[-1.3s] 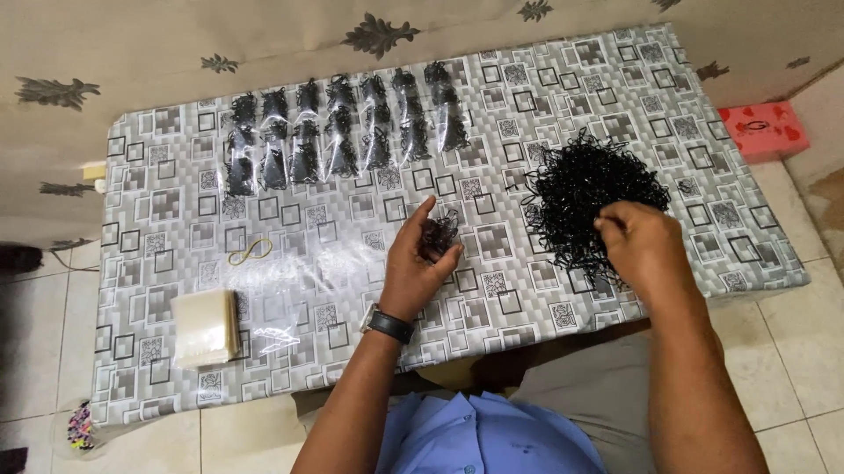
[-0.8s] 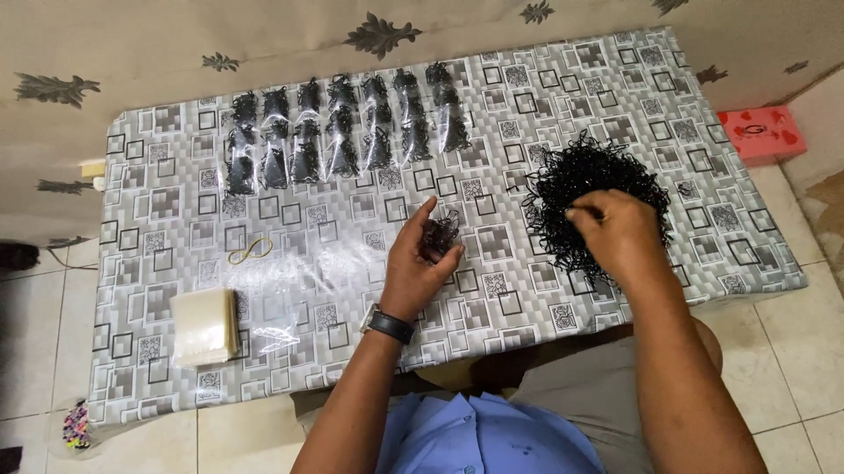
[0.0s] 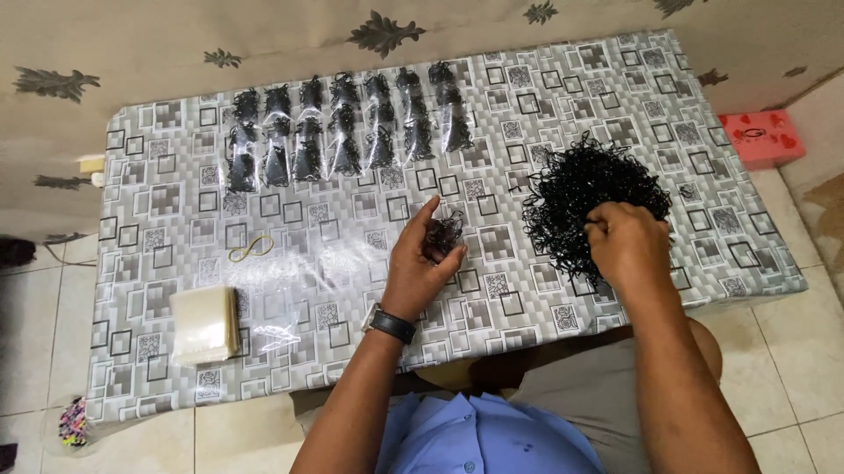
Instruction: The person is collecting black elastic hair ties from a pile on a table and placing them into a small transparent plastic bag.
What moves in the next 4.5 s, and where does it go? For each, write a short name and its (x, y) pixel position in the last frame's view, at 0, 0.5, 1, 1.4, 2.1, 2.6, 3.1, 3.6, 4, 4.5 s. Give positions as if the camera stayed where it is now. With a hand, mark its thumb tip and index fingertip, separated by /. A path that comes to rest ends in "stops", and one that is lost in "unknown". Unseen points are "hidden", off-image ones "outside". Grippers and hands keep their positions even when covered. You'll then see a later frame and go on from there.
small clear plastic bag of black hair ties: (443, 234) (450, 239) (451, 236) (450, 230) (451, 231) (452, 234) (455, 237) (455, 234) (451, 236) (257, 187)
pinch of black hair ties: hidden (515, 202) (460, 218) hidden hidden hidden hidden hidden hidden hidden
left hand: (463, 250)/(436, 196) (468, 255)/(448, 198) (466, 254)/(447, 196) (467, 251)/(437, 195) (440, 231)/(437, 215) (456, 243)/(446, 215) (459, 252)/(452, 217) (457, 247)/(449, 212) (450, 242)/(445, 218) (274, 193)/(255, 172)
right hand: (591, 229)/(592, 218) (517, 208)/(519, 196) (477, 220)/(458, 214) (489, 210)/(474, 186) (472, 245)/(469, 230) (466, 239)/(463, 237) (475, 238)/(462, 226) (485, 232)/(471, 213) (464, 247)/(461, 234) (463, 268)/(454, 250)

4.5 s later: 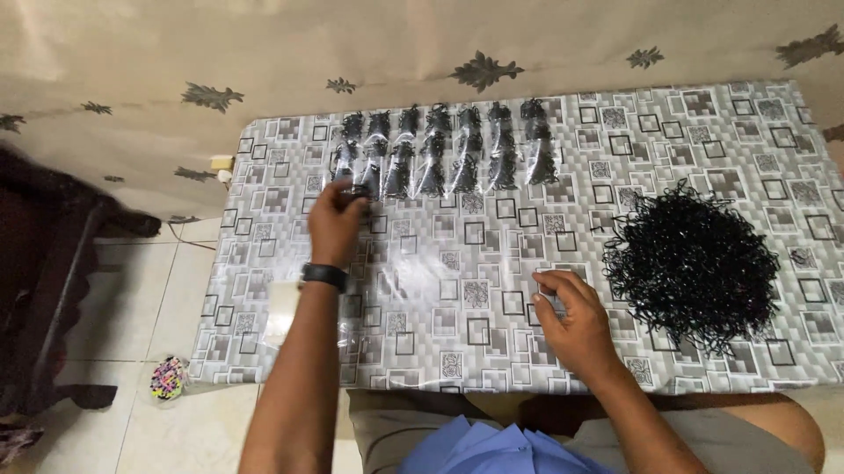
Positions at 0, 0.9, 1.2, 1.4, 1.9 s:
small clear plastic bag of black hair ties: (356, 195) (336, 202) stops
left hand: (368, 202)/(356, 182) (355, 213)/(319, 179) (391, 302)/(381, 283) (390, 324)/(389, 305) (530, 340)/(535, 320)
right hand: (538, 298)/(532, 278) (537, 299)/(530, 280) (536, 300)/(530, 281) (534, 300)/(528, 281) (531, 311)/(506, 306)

